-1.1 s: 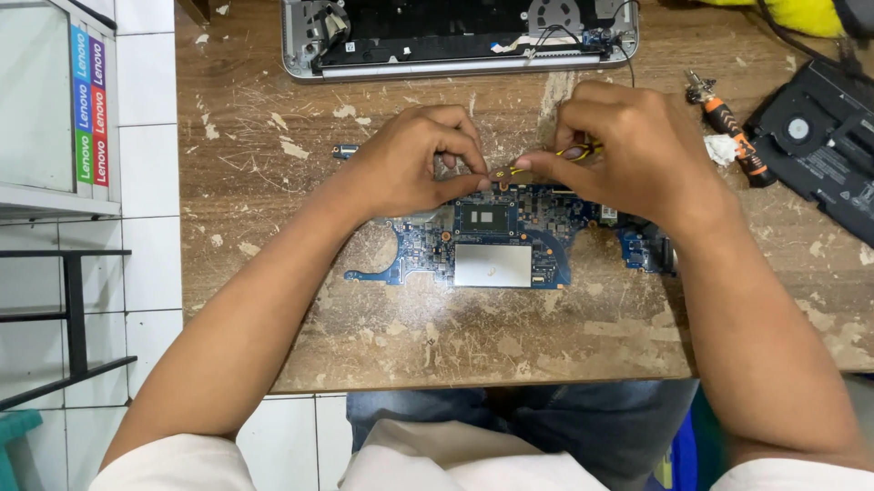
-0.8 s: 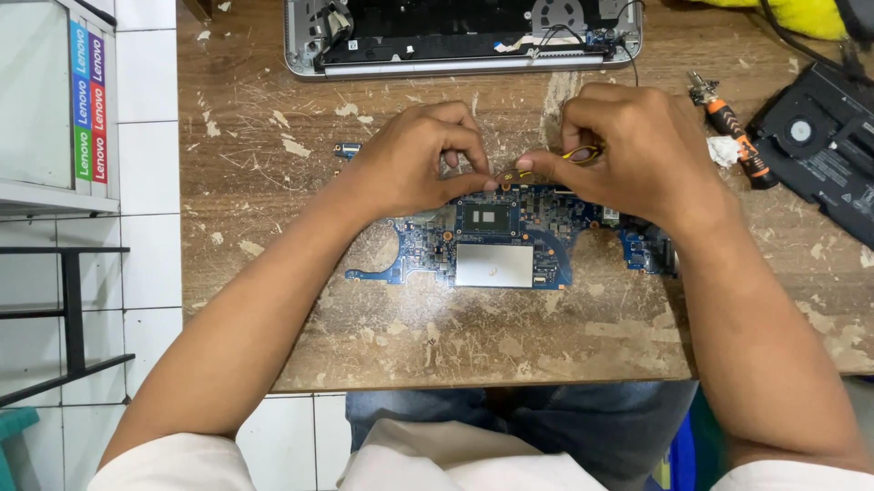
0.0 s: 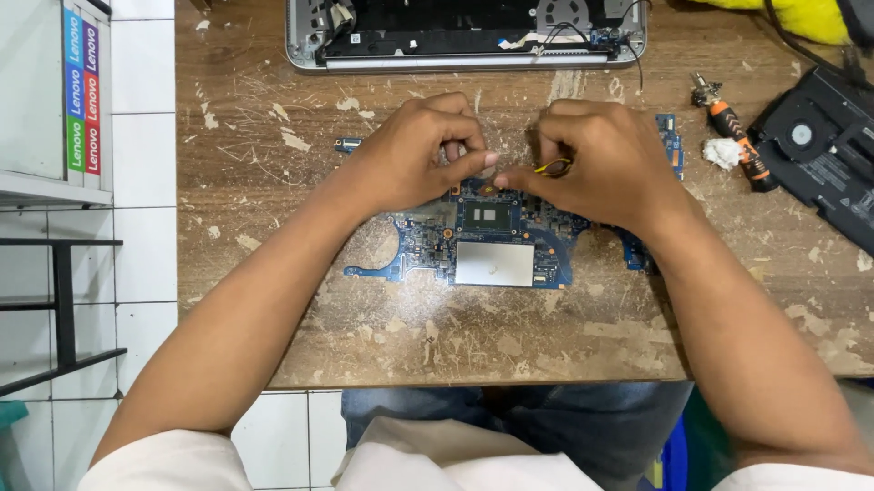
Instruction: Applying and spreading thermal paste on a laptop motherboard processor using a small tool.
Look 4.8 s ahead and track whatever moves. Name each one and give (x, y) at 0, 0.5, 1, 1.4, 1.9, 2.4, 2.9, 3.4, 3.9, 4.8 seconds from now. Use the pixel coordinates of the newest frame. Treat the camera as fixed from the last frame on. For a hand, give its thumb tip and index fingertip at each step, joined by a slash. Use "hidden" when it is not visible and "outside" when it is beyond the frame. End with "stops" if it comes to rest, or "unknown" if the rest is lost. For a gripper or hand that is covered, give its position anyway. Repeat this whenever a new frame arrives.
left hand: (490, 165)/(473, 173) (490, 167)/(475, 170) (484, 181)/(477, 182) (486, 185)/(482, 182) (483, 184)/(484, 179) (484, 186)/(487, 182) (485, 198)/(489, 189) (465, 213)/(484, 191) (458, 208)/(488, 175) (455, 197)/(487, 172)
right hand: (504, 179)/(560, 168) (505, 169)/(566, 162) (504, 189)/(569, 174) (524, 190)/(548, 180) (530, 186)/(572, 180) (511, 190)/(558, 184) (522, 176)/(566, 167) (511, 194)/(555, 179) (507, 187)/(551, 176) (507, 179)/(557, 168)

